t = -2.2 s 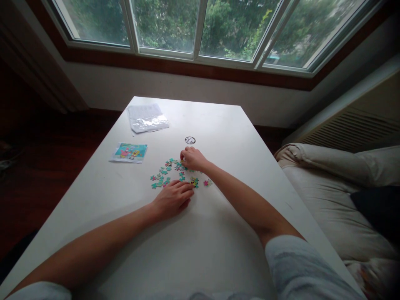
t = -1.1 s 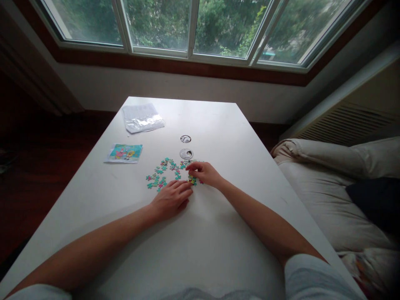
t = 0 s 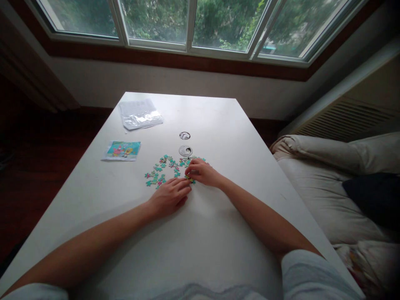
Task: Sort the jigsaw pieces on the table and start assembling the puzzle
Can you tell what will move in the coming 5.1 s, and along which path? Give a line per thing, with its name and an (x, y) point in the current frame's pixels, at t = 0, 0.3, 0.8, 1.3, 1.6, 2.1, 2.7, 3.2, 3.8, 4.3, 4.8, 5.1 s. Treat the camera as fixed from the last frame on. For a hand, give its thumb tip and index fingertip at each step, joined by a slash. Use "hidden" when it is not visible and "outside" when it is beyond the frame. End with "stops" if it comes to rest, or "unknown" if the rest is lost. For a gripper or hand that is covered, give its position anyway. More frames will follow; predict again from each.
teal and pink jigsaw piece: (177, 169) (177, 169) (177, 169) (177, 169) (177, 169) (177, 169) (178, 171) (179, 174) (180, 177) (182, 176) (186, 172) (188, 169)
left hand: (186, 197)/(191, 192) (186, 198)/(192, 193) (185, 199)/(190, 195) (187, 203)/(192, 199) (187, 203)/(192, 198) (186, 202)/(191, 196) (190, 215)/(196, 202) (190, 217)/(196, 203) (190, 217)/(197, 203) (190, 217)/(197, 203) (189, 214)/(195, 202) (188, 208)/(194, 198)
right hand: (188, 176)/(186, 176) (187, 176)/(187, 175) (186, 176)/(187, 175) (189, 178)/(192, 176) (193, 172)/(192, 173) (193, 174)/(189, 179) (181, 178)/(179, 174) (181, 181)/(176, 179) (182, 181)/(181, 179) (183, 180)/(183, 177) (189, 173)/(182, 170) (191, 171)/(186, 169)

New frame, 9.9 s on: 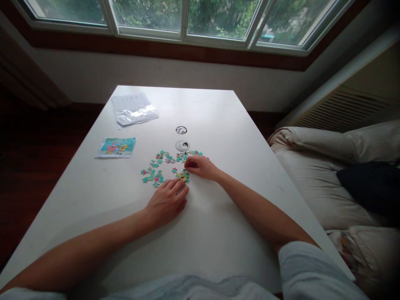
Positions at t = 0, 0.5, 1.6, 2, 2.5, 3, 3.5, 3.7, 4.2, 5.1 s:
right hand: (187, 169)/(187, 170) (186, 168)/(186, 168) (186, 167)/(187, 167) (195, 154)/(194, 154) (194, 162)/(192, 163) (200, 176)/(199, 172) (200, 167)/(194, 168) (207, 159)/(203, 161) (210, 152)/(213, 156) (208, 160)/(208, 159)

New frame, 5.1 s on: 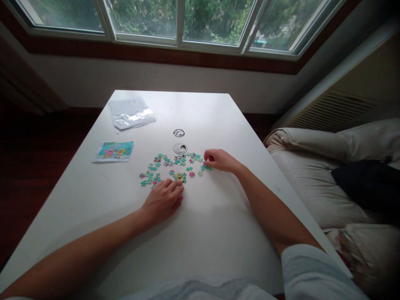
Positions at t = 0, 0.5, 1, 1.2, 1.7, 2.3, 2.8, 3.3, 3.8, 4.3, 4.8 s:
right hand: (205, 162)/(205, 161) (192, 159)/(195, 156) (195, 159)/(194, 156) (198, 158)/(196, 157) (202, 157)/(197, 158) (202, 157)/(196, 158) (202, 155)/(199, 154) (199, 157)/(197, 152) (207, 153)/(203, 153) (209, 170)/(209, 166) (210, 169)/(209, 168)

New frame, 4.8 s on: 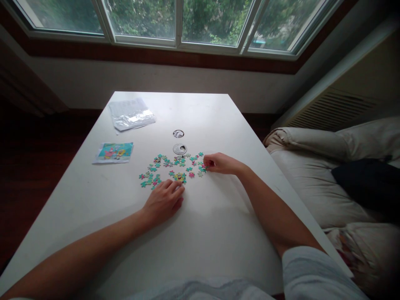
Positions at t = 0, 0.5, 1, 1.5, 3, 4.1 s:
right hand: (210, 169)/(209, 168) (204, 170)/(201, 170) (208, 170)/(205, 169) (208, 169)/(208, 169) (187, 176)/(187, 178) (187, 178)/(188, 177)

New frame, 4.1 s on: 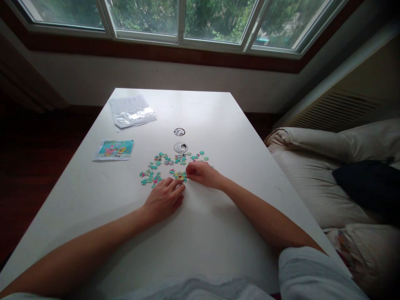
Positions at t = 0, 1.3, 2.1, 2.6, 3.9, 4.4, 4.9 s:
partly assembled yellow and green puzzle section: (181, 176) (181, 177) (181, 177) (184, 177) (188, 182) stops
left hand: (180, 196)/(185, 190) (180, 196)/(184, 191) (181, 196)/(185, 191) (181, 197)/(187, 192) (160, 165)/(154, 173) (150, 166)/(149, 169) (147, 163)/(143, 167)
right hand: (188, 176)/(189, 175) (188, 178)/(189, 177) (188, 175)/(189, 177) (189, 167)/(184, 165) (188, 166)/(194, 171) (190, 167)/(191, 171) (187, 170)/(191, 174)

